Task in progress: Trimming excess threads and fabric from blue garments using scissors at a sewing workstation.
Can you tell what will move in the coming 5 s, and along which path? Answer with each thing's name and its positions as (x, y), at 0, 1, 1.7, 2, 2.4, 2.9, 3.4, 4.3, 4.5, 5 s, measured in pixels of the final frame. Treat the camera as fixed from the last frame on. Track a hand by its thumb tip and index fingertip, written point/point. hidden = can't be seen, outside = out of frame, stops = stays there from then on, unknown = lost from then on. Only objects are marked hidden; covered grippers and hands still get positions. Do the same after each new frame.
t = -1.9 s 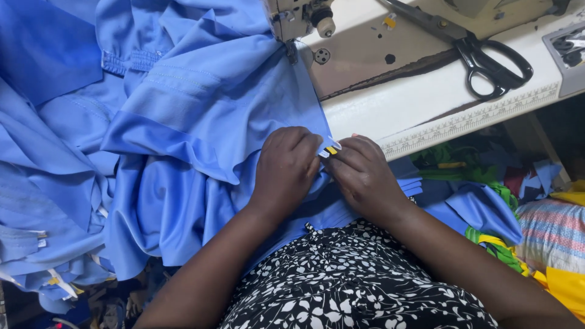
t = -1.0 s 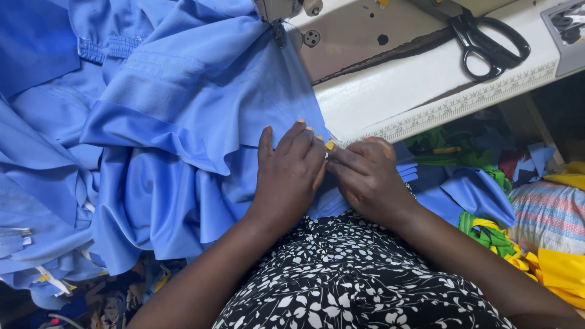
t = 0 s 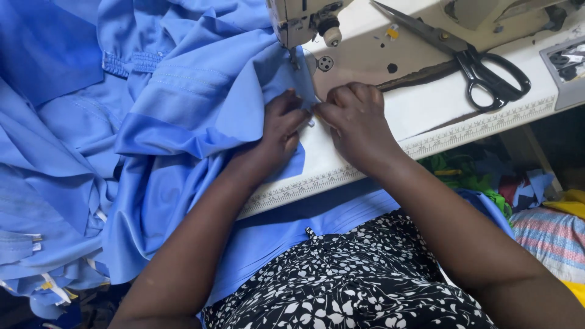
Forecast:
blue garment with yellow and white trim: (192, 110) (178, 79) (188, 71) (216, 71) (273, 124) (266, 137) (269, 114) (281, 111) (197, 39) (213, 84)
light blue sleeve with elastic cuff: hidden hidden hidden hidden hidden hidden outside (56, 139) (255, 170) (354, 184)
left hand: (299, 131)/(309, 117) (290, 84)/(293, 79) (284, 81)/(286, 81) (219, 81)/(194, 55) (283, 207)/(261, 150) (163, 110)/(169, 107) (265, 113)/(239, 72) (136, 249)/(139, 219) (313, 328)/(318, 301) outside
right hand: (330, 121)/(321, 114) (546, 13)/(539, 12) (556, 13)/(544, 27) (551, 22)/(550, 22) (349, 198)/(344, 195) (344, 220)/(340, 221) (346, 200)/(338, 192) (340, 230)/(339, 219) (331, 260)/(343, 207) (510, 194)/(512, 154)

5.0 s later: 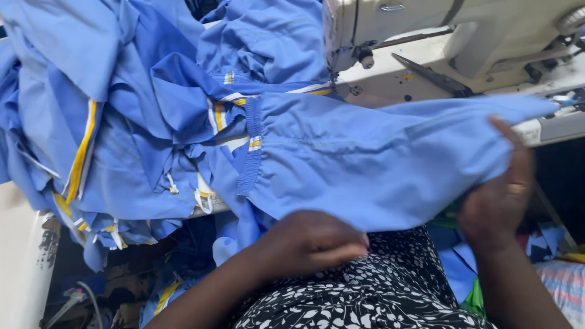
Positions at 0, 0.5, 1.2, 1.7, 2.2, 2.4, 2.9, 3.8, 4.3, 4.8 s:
blue garment with yellow and white trim: (261, 73) (261, 73) (261, 73) (261, 73) (261, 73) (261, 73) (287, 103) (244, 90) (245, 83) (253, 76)
light blue sleeve with elastic cuff: (375, 160) (318, 195) (329, 181) (341, 168) (343, 179) (344, 176) (329, 171) (311, 163) (304, 160) (307, 155)
left hand: (357, 250)/(358, 245) (311, 258)/(310, 240) (349, 166)/(354, 140) (391, 98)/(378, 95) (386, 129)/(376, 128) (386, 130)/(376, 126) (395, 149)/(396, 135) (348, 117)/(343, 93) (344, 119)/(346, 96) (341, 123)/(343, 111)
right hand: (485, 156)/(485, 131) (381, 201)/(376, 198) (371, 199)/(365, 199) (375, 206)/(362, 199) (381, 211)/(381, 215) (382, 203)/(381, 209) (375, 207)/(384, 219) (510, 61)/(521, 47) (515, 67)/(522, 82) (487, 84)/(492, 66)

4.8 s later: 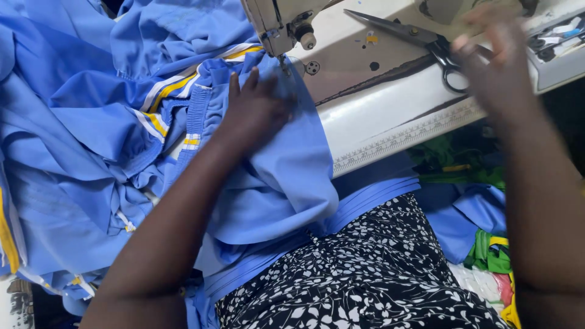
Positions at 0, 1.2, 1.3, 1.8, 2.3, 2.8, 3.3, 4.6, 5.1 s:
blue garment with yellow and white trim: (183, 78) (172, 89) (172, 83) (177, 89) (178, 79) (173, 78) (177, 83) (192, 97) (192, 97)
light blue sleeve with elastic cuff: (270, 155) (246, 153) (249, 145) (254, 146) (247, 140) (238, 140) (223, 129) (212, 93) (207, 92)
left hand: (294, 119)/(294, 103) (305, 211)/(299, 196) (325, 215)/(317, 206) (338, 219)/(335, 211) (305, 202)/(313, 156) (304, 157)/(305, 133) (297, 155)/(301, 126) (297, 118)/(298, 109) (300, 118)/(299, 116)
right hand: (460, 45)/(466, 18) (311, 213)/(312, 206) (320, 221)/(317, 214) (332, 217)/(332, 219) (332, 214)/(331, 218) (321, 191)/(321, 197) (330, 180)/(317, 153) (297, 145)/(294, 133) (299, 157)/(295, 144)

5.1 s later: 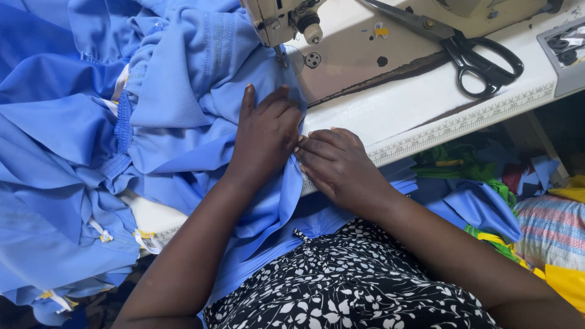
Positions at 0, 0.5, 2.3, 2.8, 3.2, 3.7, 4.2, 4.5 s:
blue garment with yellow and white trim: (174, 91) (173, 95) (227, 72) (237, 53) (239, 61) (199, 82) (189, 6) outside
light blue sleeve with elastic cuff: (192, 91) (190, 94) (215, 9) outside (234, 8) (197, 31) outside outside
left hand: (299, 122)/(297, 119) (287, 138)/(298, 114) outside outside outside (197, 53)/(166, 19) (200, 2)/outside outside
right hand: (299, 169)/(294, 153) outside/(545, 5) unknown

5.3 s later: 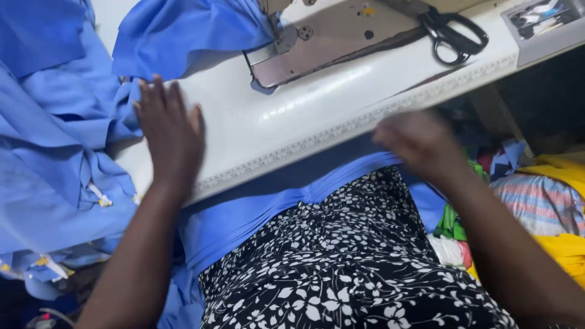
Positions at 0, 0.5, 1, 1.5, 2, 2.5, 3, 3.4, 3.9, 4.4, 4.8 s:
plain blue fabric panel: (292, 187) (292, 187) (294, 181) (306, 175) (258, 139) (239, 128) (196, 150) (197, 158) (193, 165) (191, 194) (203, 228)
left hand: (198, 109)/(177, 84) (197, 253)/(200, 217) (243, 266)/(237, 238) (252, 255)/(245, 230) (55, 262)/(51, 221) (193, 190)/(194, 167) (248, 166)/(249, 175) (263, 199)/(265, 198) (287, 205)/(286, 203) (29, 237)/(26, 252) (82, 244)/(139, 229)
right hand: (390, 130)/(385, 123) (346, 170)/(332, 162) (352, 199)/(344, 185) (356, 178)/(351, 167) (403, 153)/(375, 125) (315, 115)/(330, 79) (297, 201)/(272, 175) (284, 236)/(274, 214) (292, 239)/(293, 217) (385, 128)/(401, 136) (338, 36)/(343, 15)

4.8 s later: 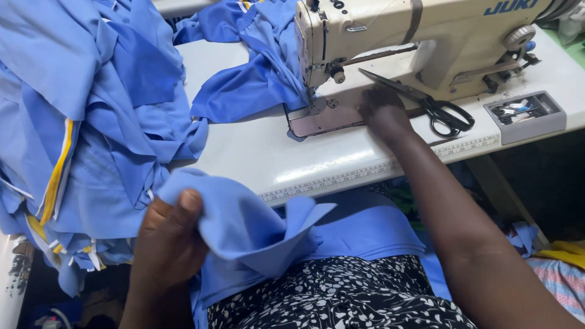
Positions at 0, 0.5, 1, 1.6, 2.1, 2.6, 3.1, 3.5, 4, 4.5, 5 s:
plain blue fabric panel: (247, 224) (254, 194) (227, 164) (289, 185) (269, 185) (274, 195) stops
light blue sleeve with striped trim: (55, 59) (55, 59) (55, 59) (55, 59) (53, 72) (126, 115) (193, 155) (211, 174) (244, 184) (252, 177) (276, 168)
left hand: (194, 192)/(219, 198) (192, 141)/(214, 155) (104, 104)/(55, 68) (268, 136)/(256, 119) (71, 83)/(40, 104) unknown
right hand: (363, 109)/(367, 96) (313, 258)/(312, 213) (391, 219)/(378, 206) (330, 190)/(336, 160) (325, 192)/(322, 169) (300, 192)/(283, 159) (337, 171)/(307, 178) (320, 201)/(314, 201) (350, 241)/(345, 216) (346, 214)/(352, 226) (370, 185)/(368, 190)

